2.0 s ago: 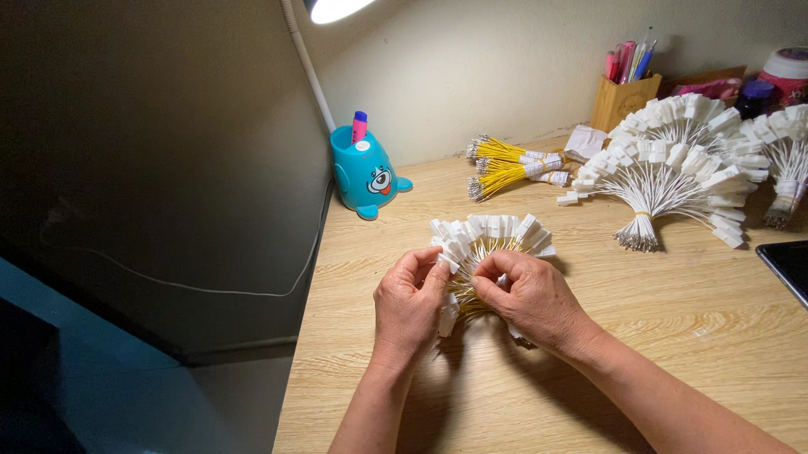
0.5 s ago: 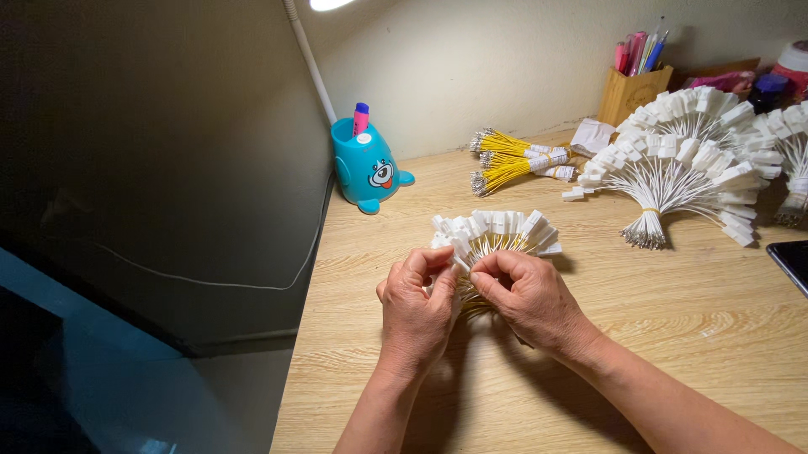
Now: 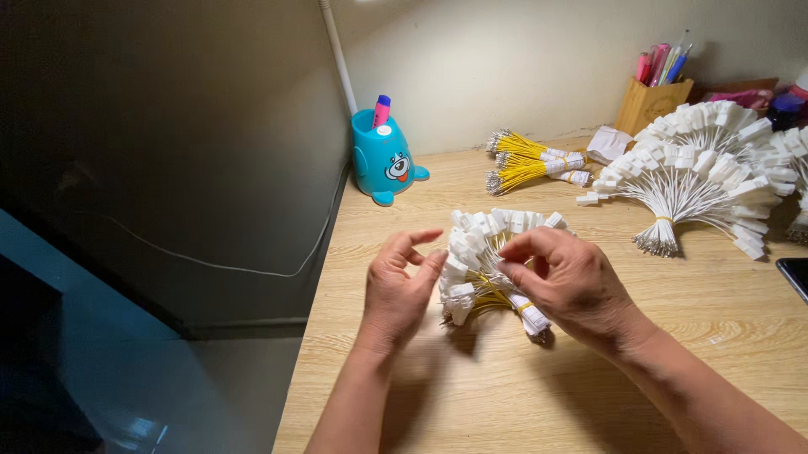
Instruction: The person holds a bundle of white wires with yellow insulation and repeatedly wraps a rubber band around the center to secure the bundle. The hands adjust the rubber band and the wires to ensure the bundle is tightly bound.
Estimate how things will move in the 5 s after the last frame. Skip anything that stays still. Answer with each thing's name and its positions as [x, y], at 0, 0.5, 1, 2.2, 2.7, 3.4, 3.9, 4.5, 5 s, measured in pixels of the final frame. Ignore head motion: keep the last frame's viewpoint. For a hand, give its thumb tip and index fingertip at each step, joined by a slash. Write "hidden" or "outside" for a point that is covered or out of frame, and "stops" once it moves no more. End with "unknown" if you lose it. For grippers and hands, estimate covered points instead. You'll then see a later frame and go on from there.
fanned bundle of white and yellow wires with white connectors: [497, 265] [500, 259] [506, 259] [507, 255] stops
left hand: [446, 254]/[441, 234] [449, 325]/[448, 241] [470, 316]/[458, 245] [456, 272]/[443, 235] [481, 226]/[476, 221] [474, 244]/[465, 231] [508, 260]/[495, 249] [478, 254]/[475, 240] [480, 256]/[472, 238]
right hand: [506, 262]/[498, 260] [485, 311]/[495, 313] [483, 294]/[488, 293] [497, 279]/[500, 284] [500, 279]/[510, 286] [498, 273]/[500, 273] [509, 279]/[509, 274] [509, 272]/[515, 278] [505, 274]/[509, 277]

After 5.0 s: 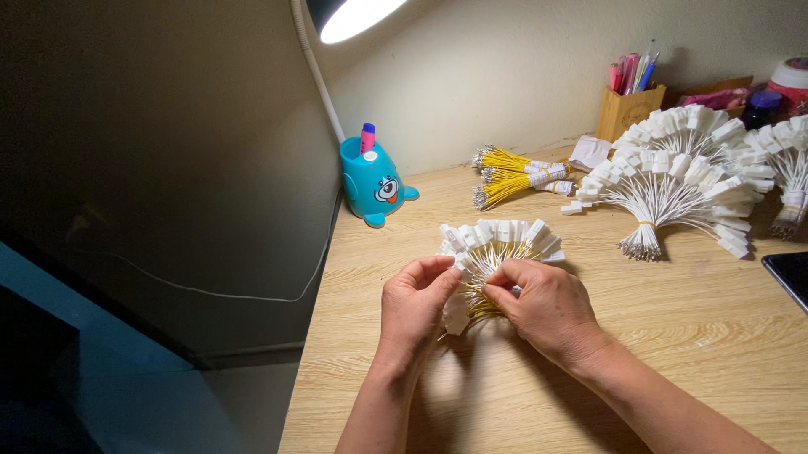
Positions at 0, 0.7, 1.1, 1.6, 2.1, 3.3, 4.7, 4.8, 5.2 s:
right hand: [488, 289]/[492, 292] [489, 300]/[495, 296] [493, 300]/[496, 295] [491, 301]/[496, 295] [488, 296]/[493, 295] [506, 326]/[506, 329] [475, 328]/[494, 329] [479, 324]/[496, 328] [481, 327]/[487, 328]

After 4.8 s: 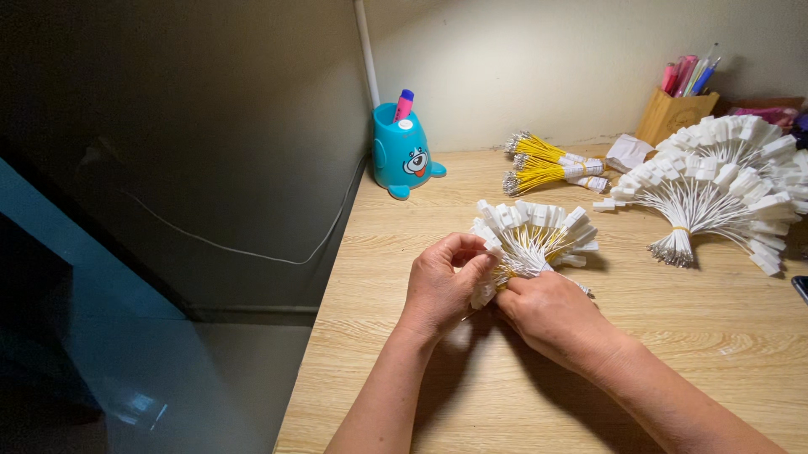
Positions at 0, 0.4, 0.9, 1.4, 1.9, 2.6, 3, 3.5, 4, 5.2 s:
right hand: [499, 306]/[515, 312] [502, 309]/[509, 310] [521, 284]/[517, 286] [527, 271]/[529, 267] [528, 271]/[539, 279] [531, 272]/[547, 284] [533, 272]/[547, 283] [535, 272]/[547, 284] [533, 272]/[547, 285] [525, 268]/[529, 275]

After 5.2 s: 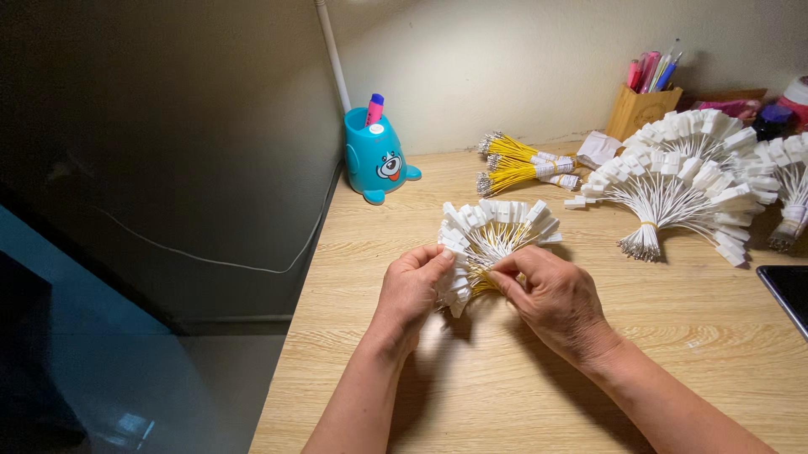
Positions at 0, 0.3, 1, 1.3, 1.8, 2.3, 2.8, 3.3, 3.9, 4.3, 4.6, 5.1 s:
left hand: [456, 254]/[461, 252] [461, 256]/[466, 256] [461, 255]/[466, 256] [460, 255]/[465, 255] [460, 256]/[465, 255] [466, 258]/[470, 259] [473, 257]/[466, 259] [476, 259]/[470, 260] [478, 259]/[474, 259] [482, 258]/[478, 258] [475, 263]/[472, 261] [477, 264]/[475, 259]

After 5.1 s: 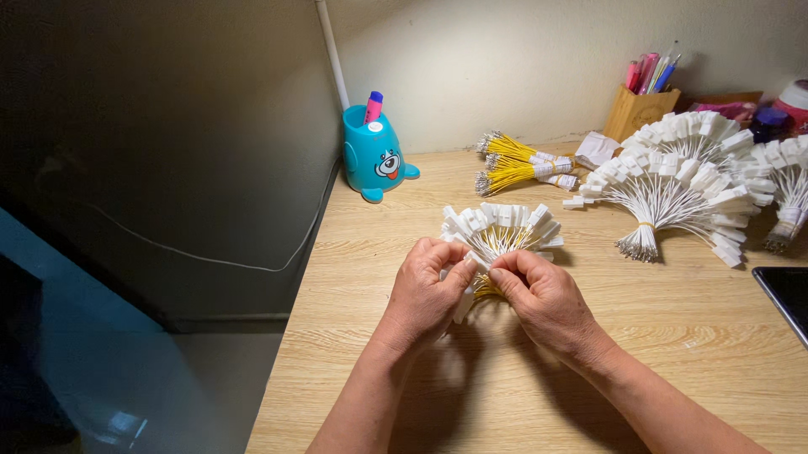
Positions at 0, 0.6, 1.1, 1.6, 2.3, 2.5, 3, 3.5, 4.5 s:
left hand: [477, 262]/[474, 258] [449, 254]/[444, 232] [471, 316]/[454, 270] [452, 275]/[442, 259] [456, 246]/[440, 227] [446, 256]/[440, 229] [442, 265]/[436, 240] [453, 249]/[452, 233] [457, 239]/[458, 231]
right hand: [492, 267]/[487, 269] [485, 296]/[489, 292] [478, 290]/[488, 293] [478, 299]/[478, 297] [484, 271]/[481, 268] [485, 273]/[484, 269] [487, 274]/[483, 268] [487, 270]/[483, 266] [489, 277]/[492, 278]

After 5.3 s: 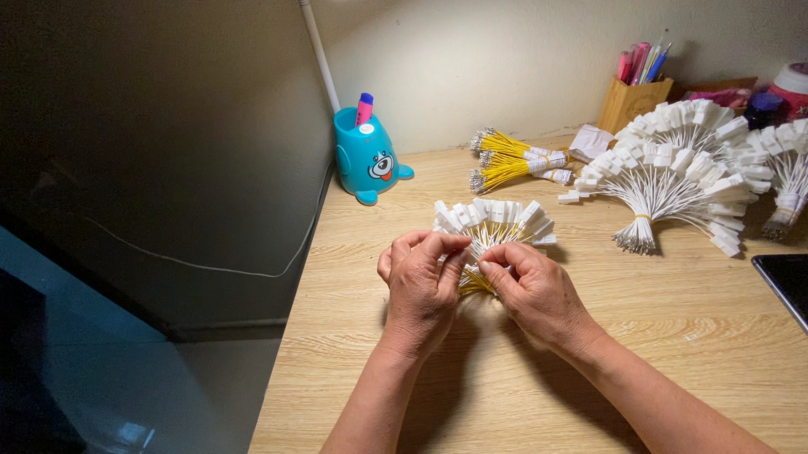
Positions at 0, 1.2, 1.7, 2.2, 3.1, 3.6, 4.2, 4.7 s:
left hand: [469, 251]/[469, 245] [448, 247]/[458, 226] [436, 252]/[430, 228] [438, 251]/[443, 241] [446, 252]/[446, 239] [451, 236]/[450, 223] [456, 249]/[463, 238] [443, 245]/[448, 233]
right hand: [483, 260]/[478, 261] [479, 275]/[478, 272] [493, 286]/[474, 270] [479, 299]/[486, 299] [463, 290]/[480, 292] [459, 296]/[479, 294] [468, 293]/[475, 288] [466, 278]/[466, 277]

